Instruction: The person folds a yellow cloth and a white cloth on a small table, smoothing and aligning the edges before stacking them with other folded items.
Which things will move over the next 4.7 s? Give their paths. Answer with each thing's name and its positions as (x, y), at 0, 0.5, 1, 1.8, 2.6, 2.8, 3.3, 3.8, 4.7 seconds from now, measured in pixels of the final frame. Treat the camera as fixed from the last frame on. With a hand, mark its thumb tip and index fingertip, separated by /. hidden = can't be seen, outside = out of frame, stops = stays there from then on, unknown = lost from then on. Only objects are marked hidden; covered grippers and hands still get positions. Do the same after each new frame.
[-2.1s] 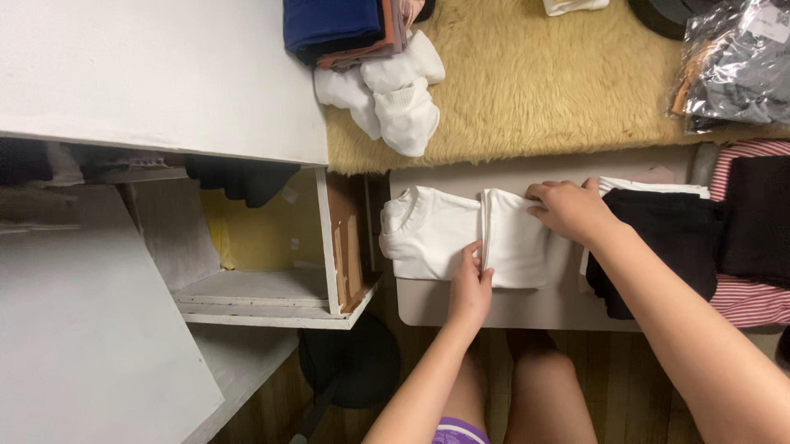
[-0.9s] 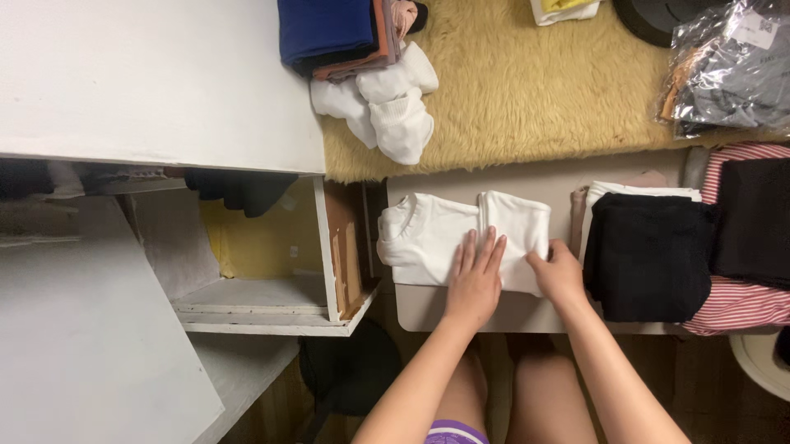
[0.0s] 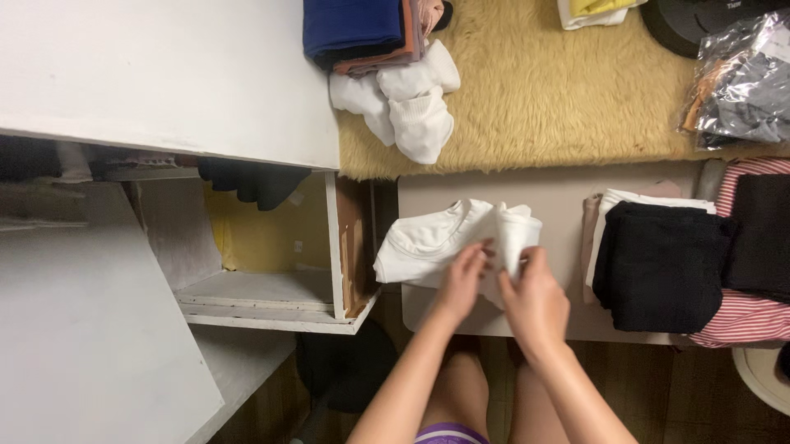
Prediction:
white shirt: (469, 243) (468, 244) (465, 244) (463, 245) (485, 244) (466, 239) (484, 239) (490, 240) (492, 241)
left hand: (487, 252)/(495, 241) (488, 251)/(491, 247) (478, 243)/(489, 243) (476, 240)/(501, 236) (390, 252)/(379, 252) (371, 251)/(359, 248) (471, 272)/(454, 252) (486, 274)/(479, 252) (479, 291)/(500, 252)
right hand: (502, 271)/(524, 260) (490, 270)/(493, 262) (521, 263)/(528, 253) (523, 244)/(530, 237) (565, 255)/(580, 242) (552, 247)/(579, 224) (485, 250)/(518, 223) (529, 241)/(540, 221) (499, 260)/(518, 234)

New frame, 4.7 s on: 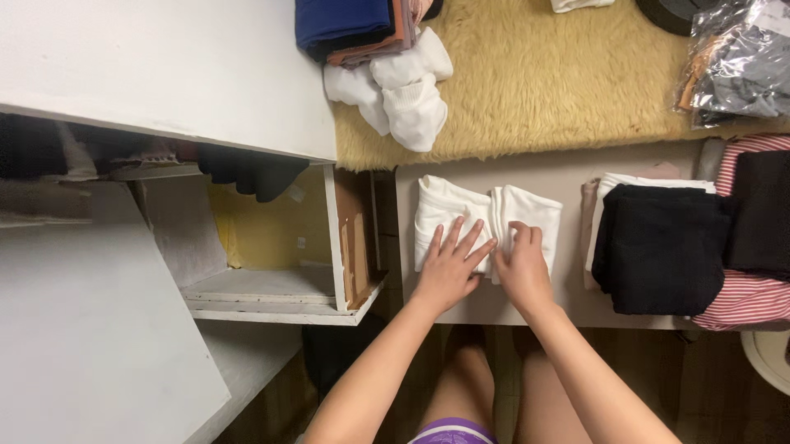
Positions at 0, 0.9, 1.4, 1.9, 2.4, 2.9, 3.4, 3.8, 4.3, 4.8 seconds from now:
white shirt: (486, 229) (487, 229) (520, 240) (544, 234) (489, 231) (478, 231) stops
left hand: (476, 280)/(495, 240) (473, 270)/(500, 244) (493, 273)/(496, 243) (400, 254)/(397, 235) (475, 267)/(476, 227) (467, 229)/(459, 218) (460, 228)/(454, 225) (500, 241)/(497, 207) (506, 256)/(495, 208) (400, 244)/(373, 232)
right hand: (494, 248)/(512, 221) (511, 251)/(521, 229) (603, 264)/(614, 254) (667, 258)/(678, 249) (572, 259)/(586, 234) (506, 257)/(517, 236) (530, 230)/(560, 224) (530, 228)/(555, 231) (536, 226)/(554, 232) (476, 256)/(468, 219)

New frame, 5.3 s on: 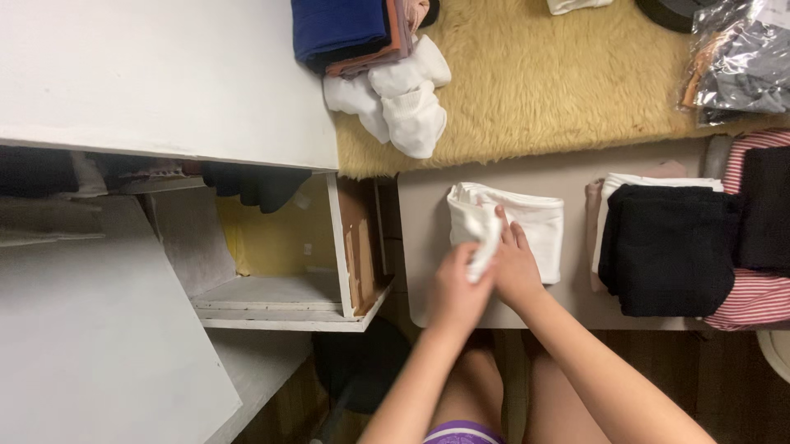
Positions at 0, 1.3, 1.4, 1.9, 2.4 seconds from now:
white shirt: (504, 232) (502, 232) (502, 231) (495, 235) (484, 235)
left hand: (494, 262)/(477, 247) (477, 246)/(458, 241) (475, 246)/(460, 242) (447, 266)/(425, 231) (442, 266)/(397, 232)
right hand: (485, 259)/(477, 227) (518, 252)/(520, 239) (518, 251)/(523, 239) (466, 259)/(479, 236) (445, 255)/(432, 246)

